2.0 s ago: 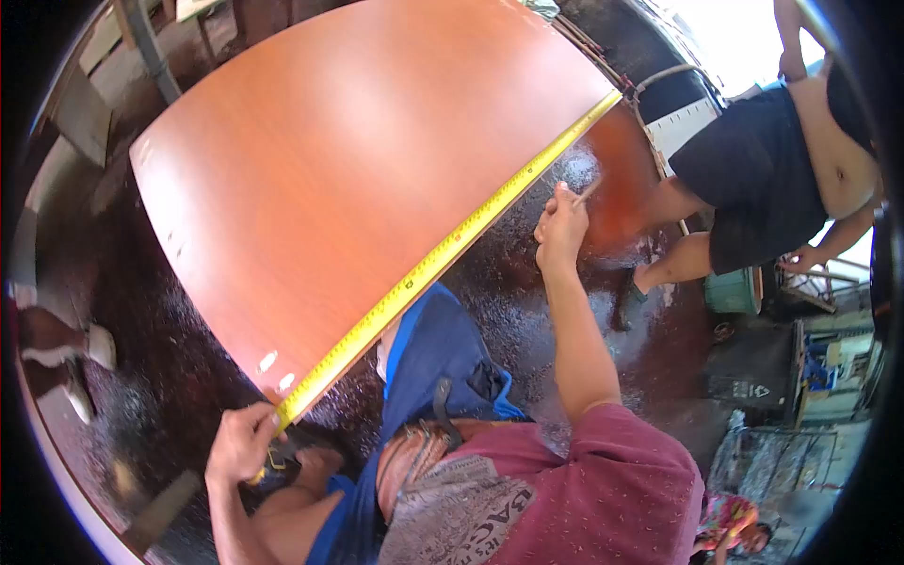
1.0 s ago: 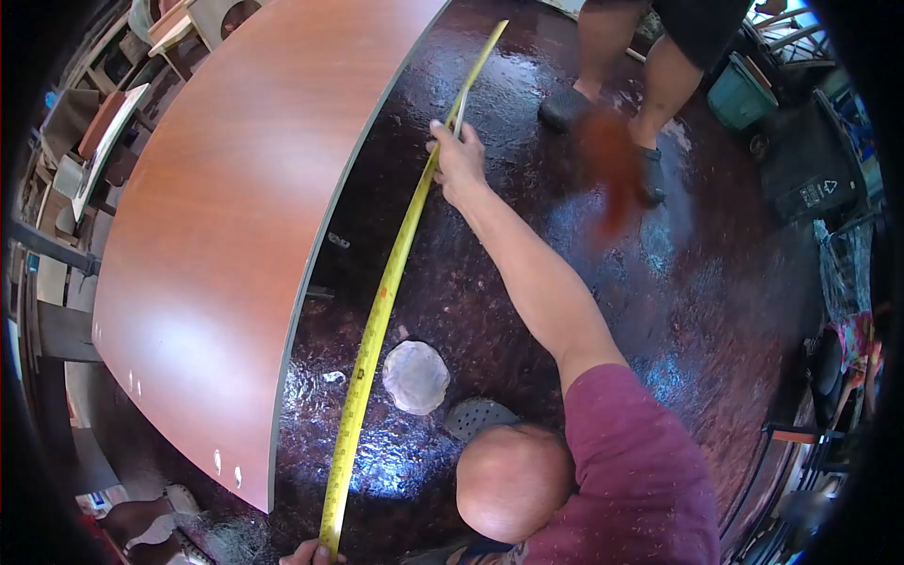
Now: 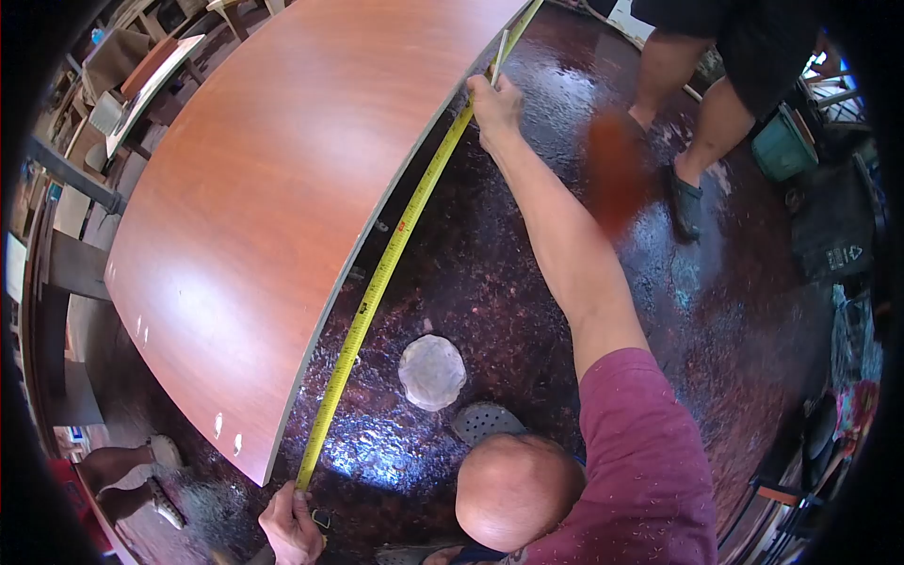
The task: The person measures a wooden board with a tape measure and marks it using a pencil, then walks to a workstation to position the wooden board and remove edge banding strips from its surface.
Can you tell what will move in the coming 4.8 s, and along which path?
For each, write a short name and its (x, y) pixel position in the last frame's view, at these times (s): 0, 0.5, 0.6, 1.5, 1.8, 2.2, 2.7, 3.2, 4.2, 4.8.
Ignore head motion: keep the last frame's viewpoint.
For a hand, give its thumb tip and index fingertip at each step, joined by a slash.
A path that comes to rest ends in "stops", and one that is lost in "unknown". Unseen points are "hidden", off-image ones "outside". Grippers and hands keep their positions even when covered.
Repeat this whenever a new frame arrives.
yellow and black tape measure: (308, 520) (284, 505) (289, 515) (287, 540) stops
white pencil: (499, 58) (457, 131) (449, 146) (316, 463) (319, 476) stops
left hand: (296, 493)/(297, 481) (282, 493)/(284, 494) (278, 491)/(278, 496) (266, 492)/(273, 492) stops
right hand: (473, 80)/(478, 74) (480, 96)/(478, 99) (488, 106)/(482, 108) (296, 469)/(290, 471) (287, 474)/(284, 474) stops

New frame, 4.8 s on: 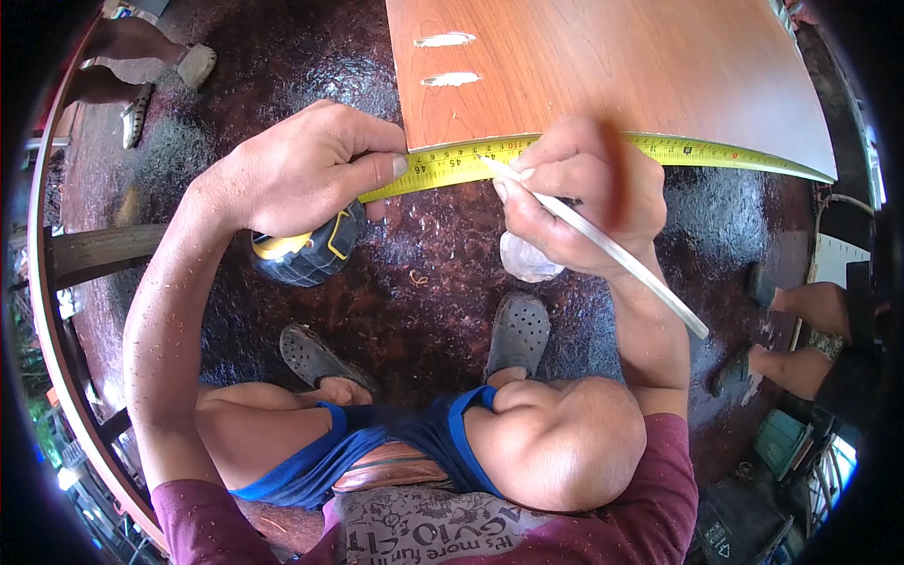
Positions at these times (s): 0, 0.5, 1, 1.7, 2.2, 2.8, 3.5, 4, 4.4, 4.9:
yellow and black tape measure: (309, 250) (308, 249) (309, 250) (309, 247) (309, 241) (306, 244) (313, 267) (340, 337) (320, 322) (577, 292)
white pencil: (596, 242) (600, 248) (579, 241) (578, 236) (657, 279) (705, 245) (760, 197) (810, 244) (766, 221) (633, 283)
left hand: (402, 165)/(388, 183) (400, 165)/(388, 182) (402, 166)/(393, 180) (404, 165)/(395, 181) (407, 159)/(390, 182) (401, 164)/(397, 181) (418, 210)/(406, 214) (379, 331)/(409, 288) (357, 310)/(378, 281) (595, 260)/(600, 250)
right hand: (509, 182)/(530, 184) (511, 189)/(535, 190) (494, 173)/(515, 176) (495, 173)/(512, 174) (624, 229)/(624, 233) (689, 205)/(674, 178) (753, 168)/(738, 147) (801, 215)/(791, 204) (751, 198)/(731, 184) (559, 371)/(554, 229)

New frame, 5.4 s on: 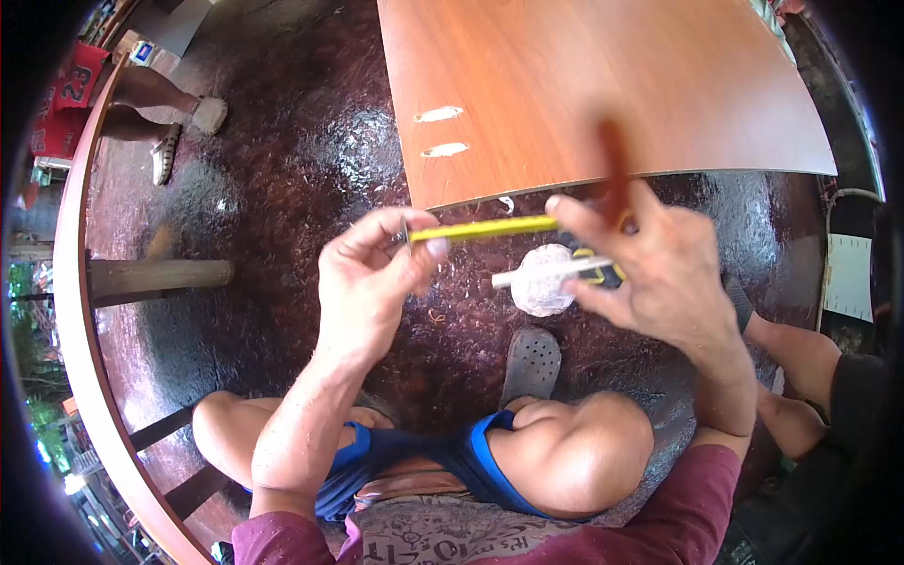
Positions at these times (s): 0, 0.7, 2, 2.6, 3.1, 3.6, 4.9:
yellow and black tape measure: (605, 257) (602, 214) (641, 209) (637, 215) (640, 210) (638, 213) (621, 229)
white pencil: (551, 270) (541, 205) (590, 194) (592, 202) (592, 201) (594, 211) (628, 214)
left hand: (440, 251)/(436, 222) (420, 210)/(414, 192) (434, 199)/(408, 187) (433, 200)/(408, 186) (422, 200)/(410, 184) (417, 208)/(404, 180) (426, 209)/(401, 186)
right hand: (578, 287)/(556, 214) (599, 240)/(582, 179) (628, 237)/(629, 172) (635, 236)/(621, 164) (635, 233)/(618, 160) (640, 235)/(618, 167) (612, 241)/(613, 205)

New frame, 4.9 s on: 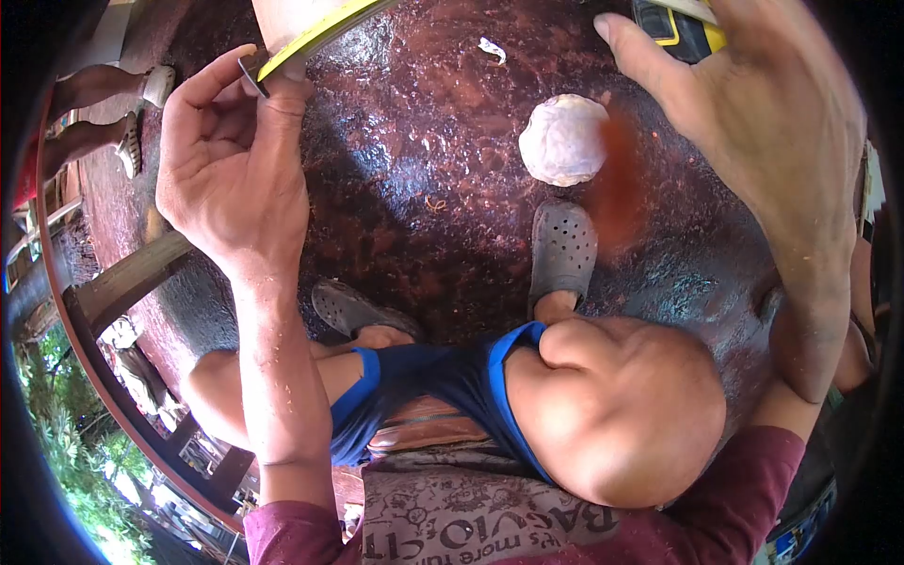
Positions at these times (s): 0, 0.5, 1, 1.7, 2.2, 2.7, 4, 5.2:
yellow and black tape measure: (681, 25) (681, 19) (310, 32) (342, 14) (359, 25) (373, 8) (364, 10) outside
white pencil: (685, 6) outside hidden hidden hidden hidden hidden outside
left hand: (298, 69)/(251, 55) (308, 64)/(248, 54) (301, 46)/(251, 49) (288, 39)/(273, 29) (288, 53)/(266, 39) (300, 44)/(268, 44) (285, 45)/(265, 34) (297, 41)/(258, 12)
right hand: (662, 56)/outside (639, 2)/outside (628, 0)/outside (644, 40)/(662, 24) (658, 55)/(669, 43) (648, 31)/(663, 28) (645, 26)/(667, 26) (643, 17)/(660, 23)

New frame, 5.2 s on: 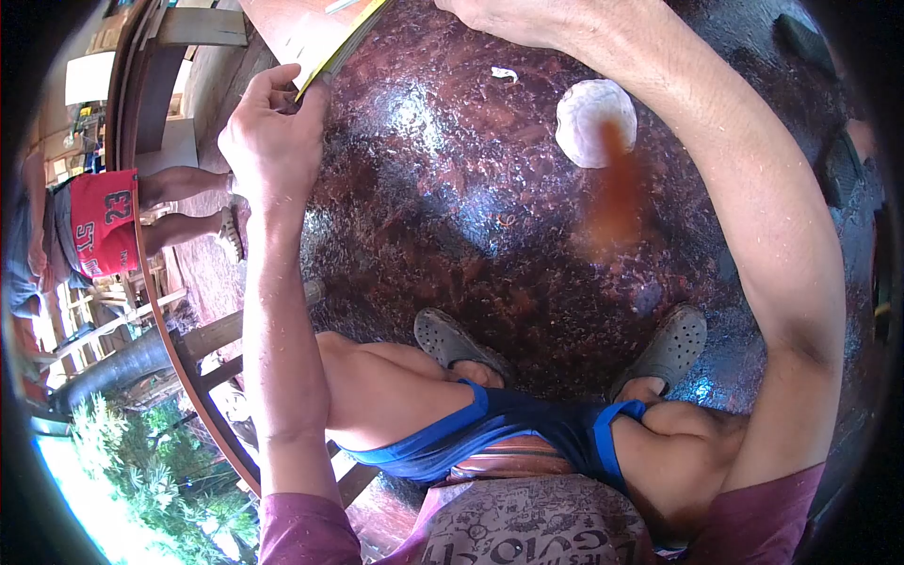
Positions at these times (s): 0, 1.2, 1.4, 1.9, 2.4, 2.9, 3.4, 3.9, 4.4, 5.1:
yellow and black tape measure: (345, 40) outside outside outside outside hidden hidden outside outside outside
white pencil: (343, 4) outside outside outside (322, 433) hidden hidden hidden outside outside
left hand: (320, 82)/(295, 74) (319, 84)/(304, 78) (316, 85)/(305, 79) (306, 96)/(298, 89) (165, 421)/(187, 364) unknown
right hand: outside outside outside outside (380, 543)/(406, 465) unknown

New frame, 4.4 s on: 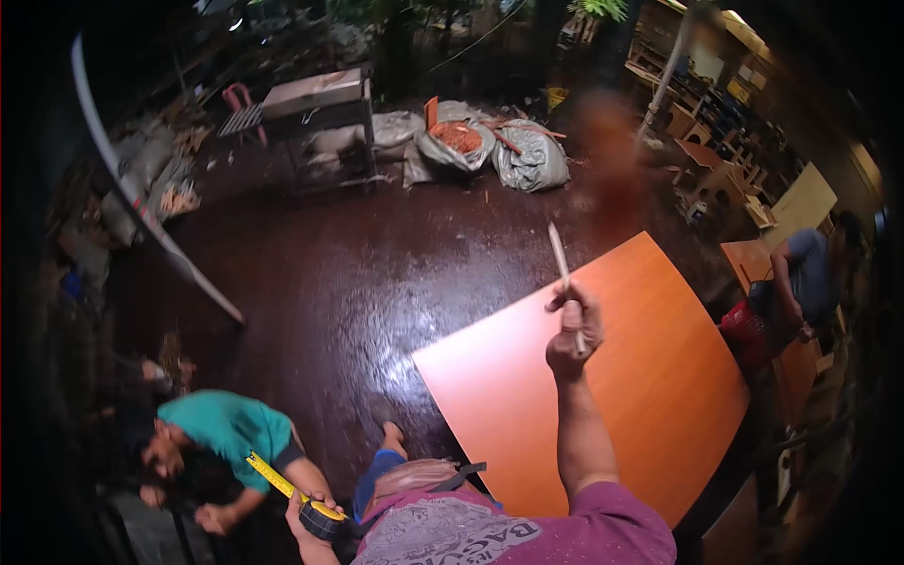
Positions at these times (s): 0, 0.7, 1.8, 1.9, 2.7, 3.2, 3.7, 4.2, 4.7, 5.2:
yellow and black tape measure: (323, 520) (429, 215) (493, 137) (500, 138) (581, 161) (610, 148) (622, 149) (674, 158) (671, 149) (682, 144)
white pencil: (566, 285) (525, 387) (583, 135) (593, 139) (677, 178) (668, 84) (688, 143) (705, 127) (719, 114) (725, 113)
left hand: (290, 489)/(305, 491) (442, 195)/(450, 204) (504, 134)/(503, 136) (511, 136)/(511, 137) (589, 158)/(589, 159) (614, 145)/(614, 147) (628, 148)/(629, 151) (679, 159)/(679, 161) (674, 149)/(674, 150) (684, 143)/(683, 145)
right hand: (572, 312)/(568, 293) (500, 375)/(520, 386) (572, 138)/(576, 139) (579, 141)/(583, 144) (668, 179)/(671, 181) (668, 90)/(667, 91) (683, 146)/(684, 144) (730, 160)/(733, 164) (715, 116)/(720, 113) (725, 111)/(726, 108)

